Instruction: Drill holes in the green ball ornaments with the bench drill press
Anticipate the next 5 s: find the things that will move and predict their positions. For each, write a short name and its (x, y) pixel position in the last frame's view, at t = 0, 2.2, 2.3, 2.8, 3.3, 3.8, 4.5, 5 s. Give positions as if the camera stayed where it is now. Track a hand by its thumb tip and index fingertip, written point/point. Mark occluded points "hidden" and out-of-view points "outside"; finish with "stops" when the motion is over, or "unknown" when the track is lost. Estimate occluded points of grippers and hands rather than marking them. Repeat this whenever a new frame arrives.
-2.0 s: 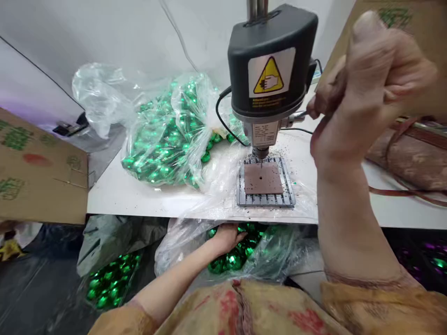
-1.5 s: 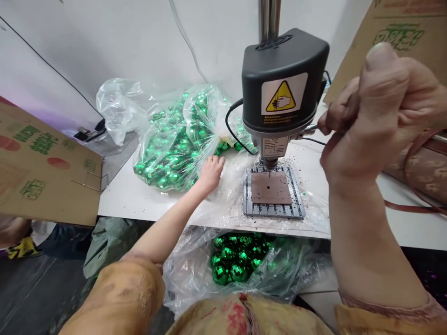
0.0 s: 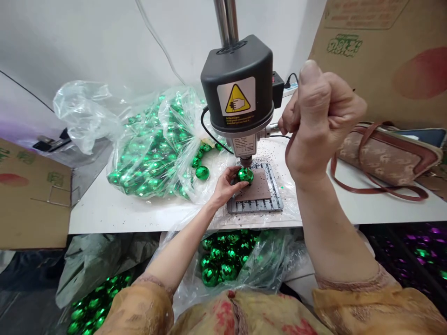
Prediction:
green faceted ball ornament: (245, 175) (247, 181) (242, 185) (212, 276) hidden hidden hidden hidden
green faceted ball ornament: (202, 173) (202, 173) (202, 173) (202, 173) (202, 173) (192, 176) (237, 176) (250, 178)
left hand: (249, 182)/(241, 167) (253, 184)/(242, 174) (249, 192)/(238, 181) (216, 249)/(216, 235) (221, 241)/(219, 234) (209, 186)/(209, 181) (238, 173)/(232, 168) (252, 184)/(244, 171)
right hand: (310, 66)/(303, 124) (302, 59)/(301, 112) (303, 48)/(303, 106) (319, 66)/(302, 103) (308, 64)/(296, 114) (308, 59)/(297, 118) (312, 62)/(301, 122) (315, 63)/(304, 120)

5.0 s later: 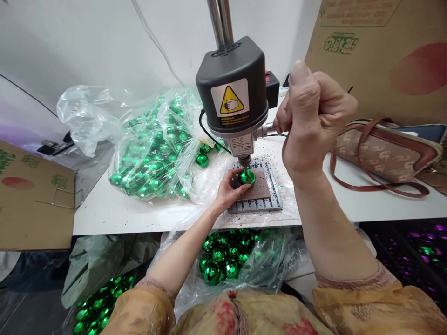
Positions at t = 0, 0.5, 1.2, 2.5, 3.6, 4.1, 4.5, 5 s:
green faceted ball ornament: (203, 161) (203, 161) (203, 161) (203, 161) (232, 177) (244, 177) stops
left hand: (252, 184)/(243, 171) (253, 185)/(245, 173) (254, 185)/(246, 173) (237, 247)/(243, 238) (233, 178)/(229, 168) (251, 184)/(242, 170) (250, 183)/(243, 170) (253, 181)/(247, 168)
right hand: (301, 64)/(297, 119) (299, 67)/(296, 125) (295, 129)/(298, 160) (297, 68)/(294, 113) (297, 65)/(295, 118) (301, 63)/(297, 119) (297, 59)/(294, 118) (290, 13)/(289, 93)

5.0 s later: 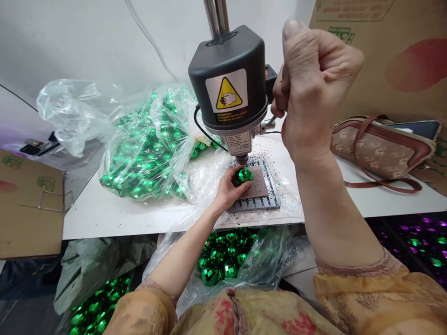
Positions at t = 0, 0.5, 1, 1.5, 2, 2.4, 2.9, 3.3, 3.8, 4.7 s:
drill press feed lever: (272, 119) (272, 121) (271, 127) (273, 129) (274, 133) (271, 127) (267, 129) (264, 124) (267, 121) (272, 125)
green faceted ball ornament: (244, 177) (247, 179) (247, 178) (246, 177) (246, 178) (234, 193) hidden hidden hidden hidden
green faceted ball ornament: hidden hidden hidden hidden hidden hidden hidden (182, 155) (196, 145) (229, 176)
left hand: (251, 180)/(245, 166) (254, 184)/(244, 170) (254, 185)/(244, 170) (254, 185)/(244, 170) (254, 185)/(243, 170) (241, 194)/(231, 183) (233, 265)/(235, 242) (224, 203)/(226, 199) (202, 157)/(202, 151) (234, 180)/(225, 168)
right hand: outside/(291, 87) outside/(294, 86) (302, 102)/(299, 147) (289, 131)/(302, 162) (287, 151)/(297, 173) (298, 43)/(299, 101) (300, 44)/(290, 106) (294, 44)/(287, 111) (296, 45)/(291, 113) (303, 56)/(295, 118)

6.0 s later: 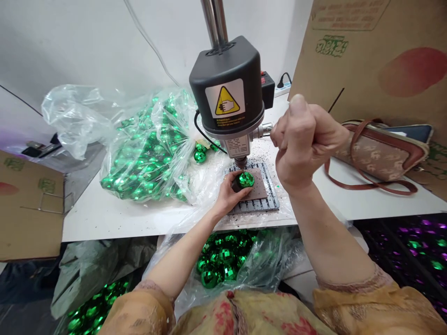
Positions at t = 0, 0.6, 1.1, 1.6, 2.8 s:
drill press feed lever: (268, 131) (270, 133) (270, 135) (268, 133) (272, 115)
green faceted ball ornament: (246, 181) (245, 180) (244, 180) (236, 208) hidden
left hand: (253, 186)/(243, 172) (253, 187)/(243, 172) (253, 187)/(243, 172) (248, 210)/(239, 197) (263, 273)/(279, 273)
right hand: (296, 97)/(289, 146) (290, 133)/(294, 161) (281, 151)/(296, 172) (289, 67)/(294, 113) (265, 26)/(261, 60)

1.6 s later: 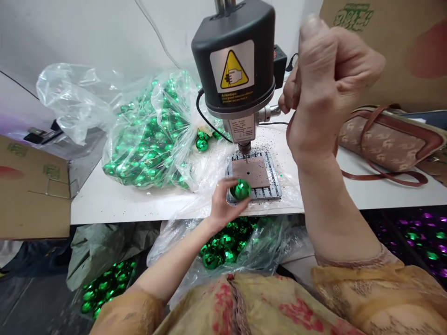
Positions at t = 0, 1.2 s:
drill press feed lever: (277, 111) (280, 97)
left hand: (249, 198)/(241, 185) (262, 257)/(277, 257)
right hand: (311, 18)/(307, 88) outside/(272, 29)

